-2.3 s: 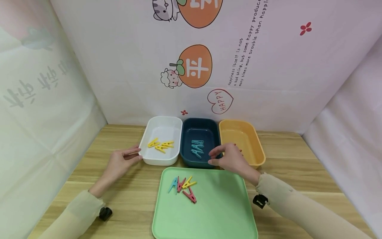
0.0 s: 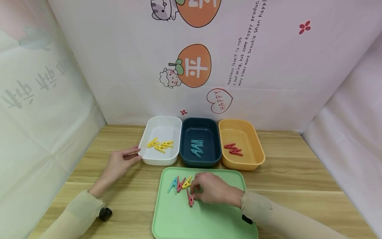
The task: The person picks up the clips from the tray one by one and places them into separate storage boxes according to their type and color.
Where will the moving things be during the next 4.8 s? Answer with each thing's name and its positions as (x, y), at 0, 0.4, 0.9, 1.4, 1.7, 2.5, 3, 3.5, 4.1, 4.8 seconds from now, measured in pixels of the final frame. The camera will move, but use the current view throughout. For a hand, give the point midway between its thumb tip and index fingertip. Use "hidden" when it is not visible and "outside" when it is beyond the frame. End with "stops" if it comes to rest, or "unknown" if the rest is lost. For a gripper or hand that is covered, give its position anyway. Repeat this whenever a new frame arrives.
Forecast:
red clothespin: (190, 198) (195, 197) (197, 198) (203, 197) (206, 196) (209, 193) (210, 192) (210, 191) (210, 189) (214, 184)
right hand: (197, 197) (203, 200) (204, 199) (209, 199) (212, 199) (215, 194) (216, 191) (216, 192) (217, 190) (222, 183)

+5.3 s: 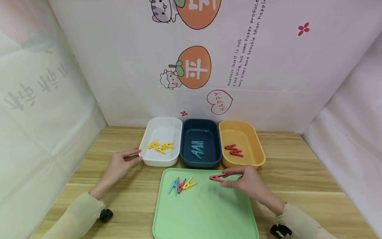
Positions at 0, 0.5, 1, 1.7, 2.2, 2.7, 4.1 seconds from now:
red clothespin: (217, 178) (222, 172) (229, 163) (237, 145) (241, 141) (243, 142) (241, 149)
right hand: (225, 177) (230, 171) (236, 162) (245, 146) (249, 141) (250, 142) (251, 145)

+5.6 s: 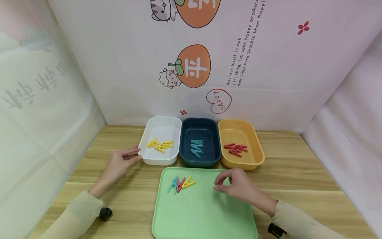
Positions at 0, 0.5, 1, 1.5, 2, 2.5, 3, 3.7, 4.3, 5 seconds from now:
yellow clothespin: (188, 183) (188, 183) (188, 183) (193, 186) (193, 187) (198, 188) (202, 190) (206, 189) (205, 189) (205, 186)
right hand: (218, 187) (205, 186) (196, 186) (201, 190) (200, 187) (206, 190) (210, 192) (213, 190) (212, 189) (213, 185)

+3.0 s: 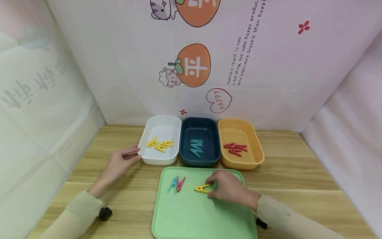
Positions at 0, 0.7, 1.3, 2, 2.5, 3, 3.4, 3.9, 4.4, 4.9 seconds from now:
yellow clothespin: (202, 189) (206, 188) (205, 188) (205, 185) (207, 180) (206, 173) (202, 166) (192, 153) (180, 146) (171, 140)
right hand: (210, 192) (213, 189) (212, 188) (213, 185) (215, 180) (215, 174) (211, 166) (200, 154) (189, 146) (179, 140)

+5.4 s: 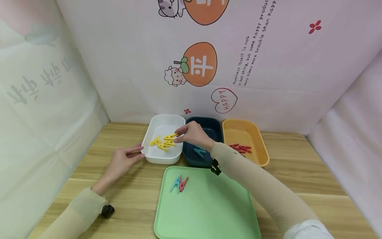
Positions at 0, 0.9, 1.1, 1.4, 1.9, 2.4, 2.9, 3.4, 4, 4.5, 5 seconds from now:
yellow clothespin: (171, 137) (173, 148) stops
right hand: (178, 138) (176, 139) (177, 136) (181, 141) (191, 161) (202, 178) (195, 181) (190, 182) (191, 185) (188, 186) (194, 187)

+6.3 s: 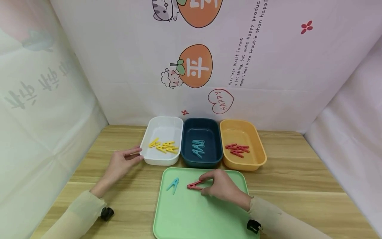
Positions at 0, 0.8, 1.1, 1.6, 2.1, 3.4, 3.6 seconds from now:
red clothespin: (195, 186) (199, 181) (201, 175) (214, 161) (230, 149) (233, 157) (233, 157)
right hand: (202, 188) (207, 180) (210, 174) (223, 161) (238, 148) (243, 150) (243, 153)

